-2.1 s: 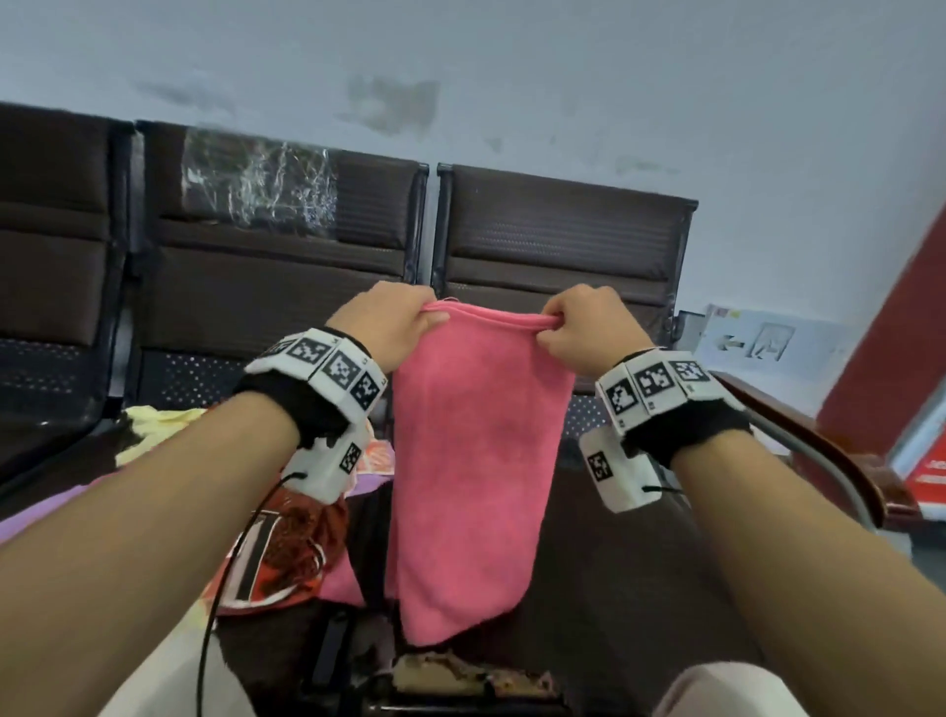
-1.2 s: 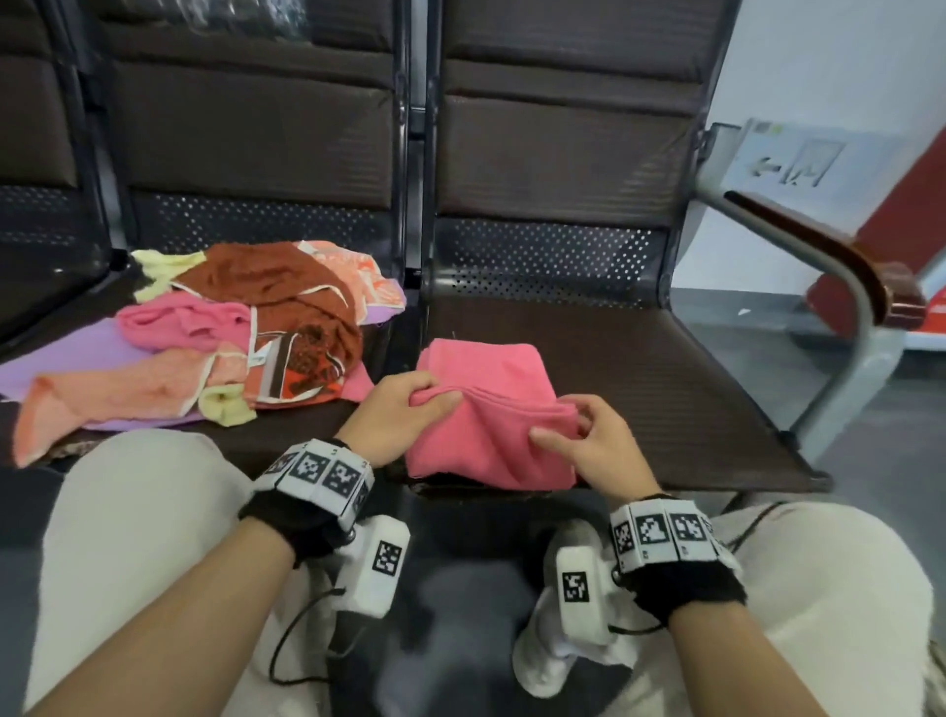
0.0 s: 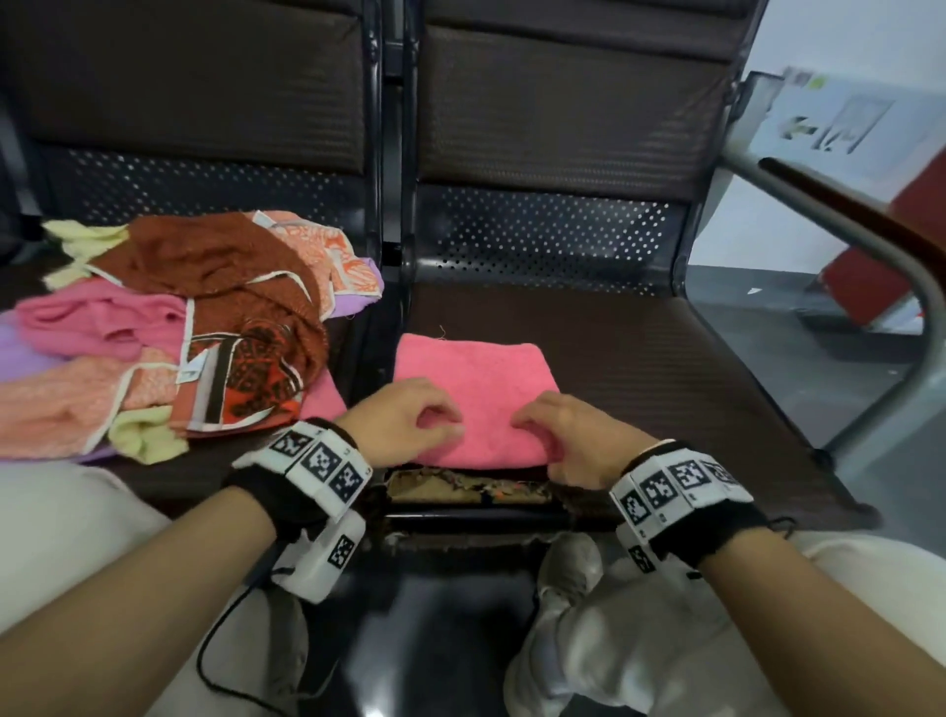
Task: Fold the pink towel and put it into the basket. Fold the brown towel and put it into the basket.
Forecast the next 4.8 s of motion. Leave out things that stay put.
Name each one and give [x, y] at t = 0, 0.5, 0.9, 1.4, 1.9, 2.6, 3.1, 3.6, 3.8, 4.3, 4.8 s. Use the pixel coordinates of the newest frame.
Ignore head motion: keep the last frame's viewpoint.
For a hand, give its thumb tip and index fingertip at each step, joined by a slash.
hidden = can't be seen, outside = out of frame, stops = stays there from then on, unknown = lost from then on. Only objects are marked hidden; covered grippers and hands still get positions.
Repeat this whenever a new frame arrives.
pink towel: [476, 396] [487, 422] [462, 404] [456, 391] [468, 383] hidden outside outside outside outside hidden
left hand: [462, 433]/[463, 415] [419, 427]/[430, 423] [404, 372]/[420, 374] [408, 370]/[421, 370] [503, 383]/[504, 323] outside outside outside outside [802, 503]/[828, 518] [280, 282]/[312, 278]
right hand: [548, 464]/[511, 422] [529, 472]/[525, 434] [517, 394]/[523, 360] [497, 367]/[523, 382] [501, 333]/[522, 286] outside outside outside outside [817, 546]/[809, 539] [406, 277]/[402, 276]

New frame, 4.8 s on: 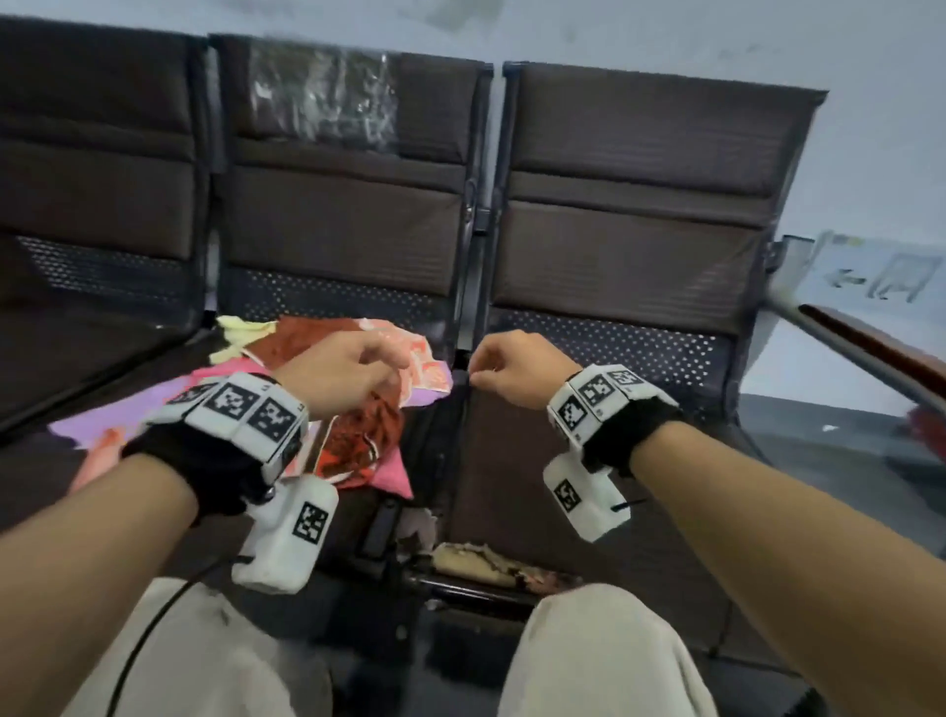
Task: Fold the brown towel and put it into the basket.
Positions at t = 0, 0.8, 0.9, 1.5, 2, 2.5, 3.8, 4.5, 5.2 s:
brown towel with orange leaf border: [347, 421] [347, 421] [346, 387] [352, 384] [463, 402] [419, 454] [524, 408] [481, 459] [475, 473]
left hand: [383, 373]/[405, 372] [326, 441]/[334, 429] [325, 446]/[330, 422] [432, 458]/[424, 457] [448, 390]/[460, 383] [444, 441]/[440, 412] [404, 385]/[414, 387] [438, 391]/[429, 405] [468, 442]/[424, 450]
right hand: [470, 378]/[467, 377] [378, 468]/[380, 466] [389, 456]/[391, 457] [437, 415]/[422, 448] [543, 386]/[552, 398] [524, 511]/[527, 510] [641, 309]/[629, 350] [510, 460]/[528, 455] [511, 505]/[539, 492]

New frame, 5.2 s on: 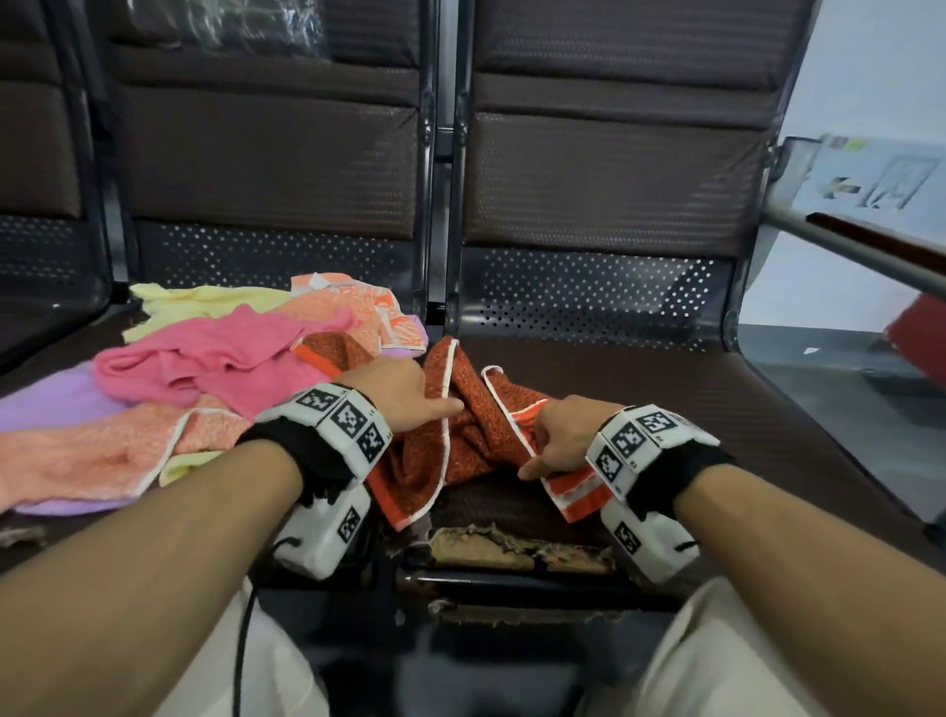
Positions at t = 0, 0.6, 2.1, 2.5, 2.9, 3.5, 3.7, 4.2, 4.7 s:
brown towel with orange leaf border: [466, 436] [488, 411] [482, 376] [481, 380] [479, 389] [489, 396] [477, 405] [444, 406] [432, 462]
left hand: [462, 404]/[409, 419] [470, 352]/[463, 376] [457, 239]/[445, 282] [473, 265]/[472, 297] [467, 260]/[480, 293] [473, 294]/[472, 324] [439, 276]/[416, 315] [314, 233]/[351, 274] [378, 264]/[398, 311]
right hand: [520, 472]/[550, 453] [543, 342]/[525, 341] [507, 279]/[517, 275] [479, 286]/[488, 296] [476, 307]/[482, 314] [487, 293]/[499, 314] [471, 325]/[489, 347] [532, 454]/[585, 455] [556, 465]/[555, 429]

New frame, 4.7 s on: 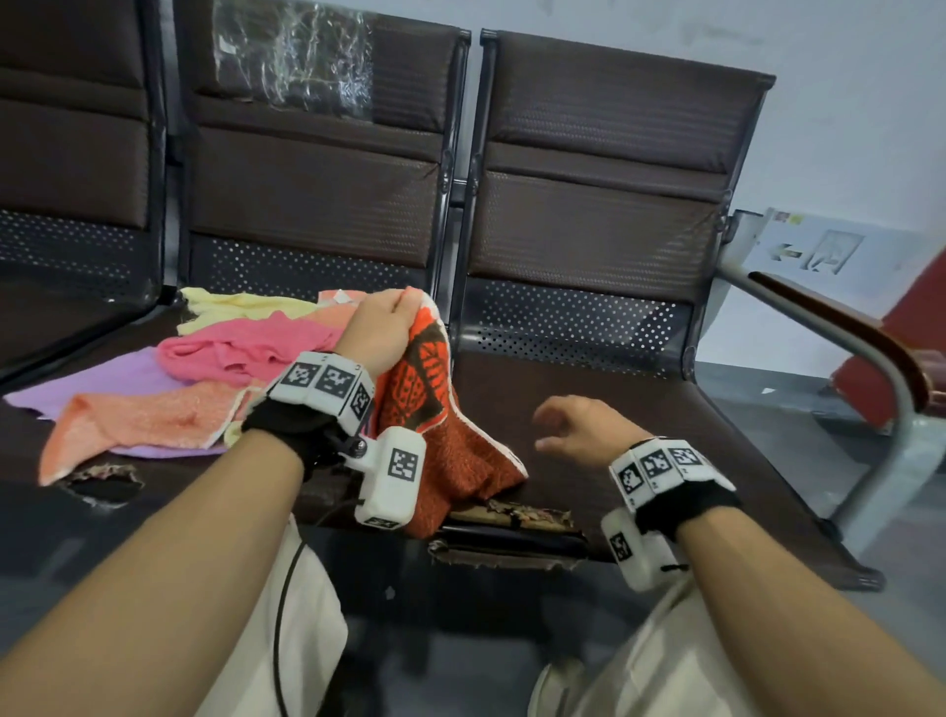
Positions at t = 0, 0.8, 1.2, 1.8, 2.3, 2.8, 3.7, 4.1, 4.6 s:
brown towel with orange leaf border: [440, 429] [434, 401] [458, 407] [503, 290] [537, 339] [529, 322] [522, 412] [509, 417] [498, 425]
left hand: [414, 285]/[425, 318] [342, 262]/[353, 289] [334, 266]/[347, 288] [344, 66]/[367, 104] [383, 109]/[395, 140] [405, 142]/[426, 158] [458, 284]/[461, 291] [470, 288]/[464, 297] [484, 305]/[479, 312]
right hand: [531, 444]/[533, 420] [522, 345]/[521, 352] [568, 385]/[575, 395] [684, 208]/[700, 232] [731, 221]/[716, 217] [751, 219]/[740, 210] [601, 316]/[597, 313] [538, 321]/[531, 304] [497, 335]/[507, 341]

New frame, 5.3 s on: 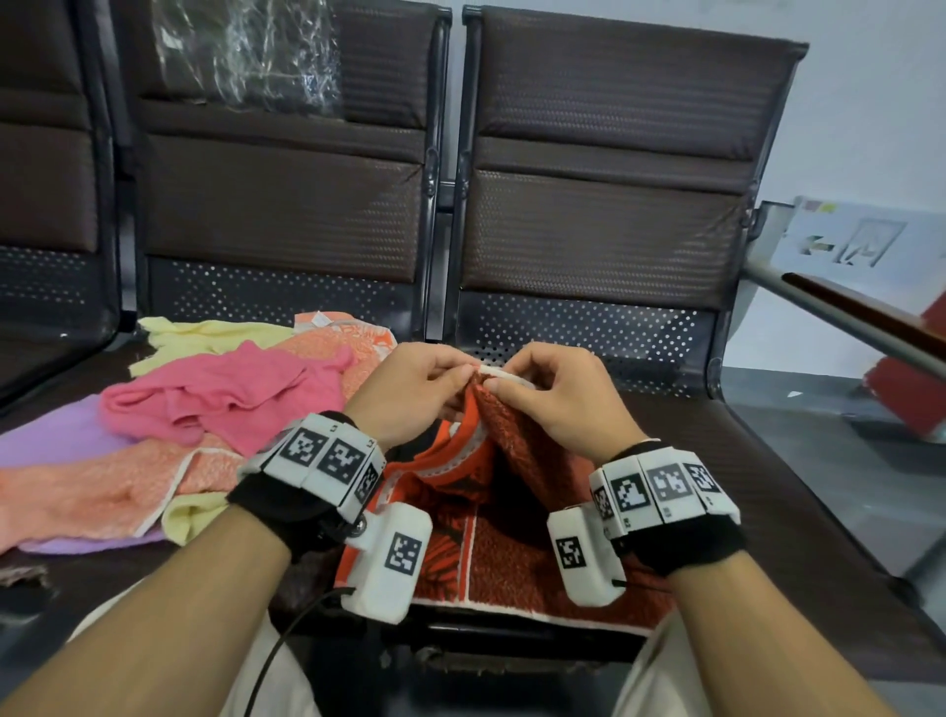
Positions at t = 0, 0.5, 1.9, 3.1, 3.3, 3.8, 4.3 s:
brown towel with orange leaf border: [495, 503] [506, 521] [501, 385] [535, 527] [526, 497] [510, 507] [518, 501]
left hand: [470, 369]/[490, 370] [464, 385]/[493, 395] [457, 167]/[438, 175] [500, 518]/[496, 486] [486, 463]/[489, 445] [485, 478]/[478, 441] [467, 542]/[483, 501]
right hand: [485, 383]/[501, 388] [488, 413]/[498, 419] [571, 172]/[570, 172] [593, 505]/[591, 491] [575, 465]/[580, 461] [550, 536]/[552, 507] [575, 528]/[556, 501]

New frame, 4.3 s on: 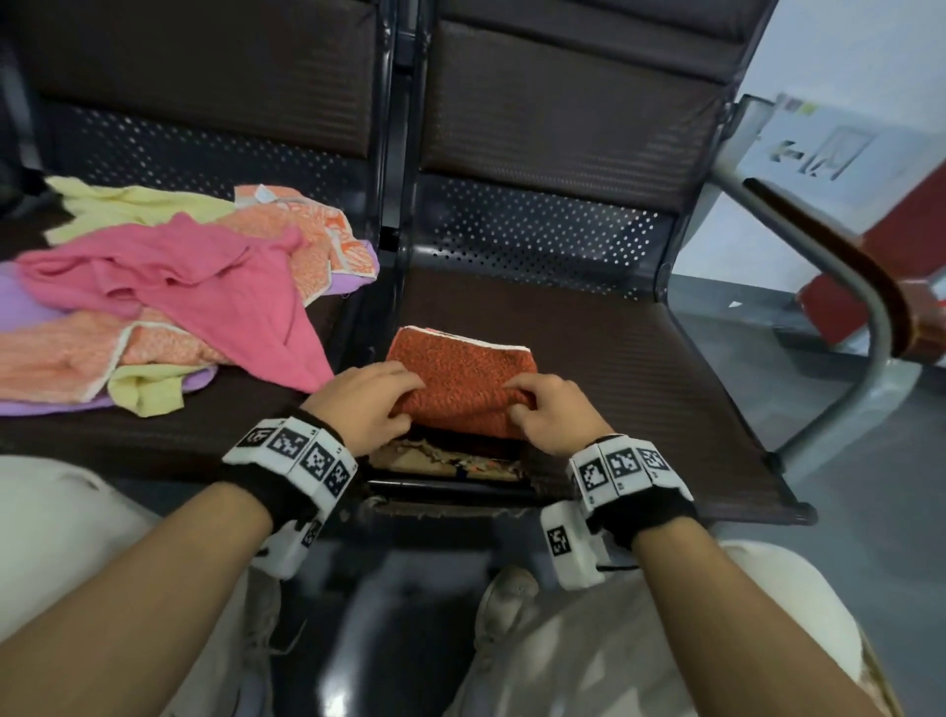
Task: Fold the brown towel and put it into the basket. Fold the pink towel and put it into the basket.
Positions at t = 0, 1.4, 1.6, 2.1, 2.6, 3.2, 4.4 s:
brown towel with orange leaf border: [461, 381] [466, 334] [511, 283] [817, 426] outside outside hidden
left hand: [412, 414]/[429, 381] [454, 328]/[430, 276] [534, 327]/[505, 177] [744, 404]/[755, 403] [855, 675]/[847, 663] outside [301, 278]/[320, 277]
right hand: [511, 406]/[496, 383] [497, 317]/[516, 300] [537, 289]/[561, 227] [922, 433]/outside outside outside [366, 257]/[364, 259]

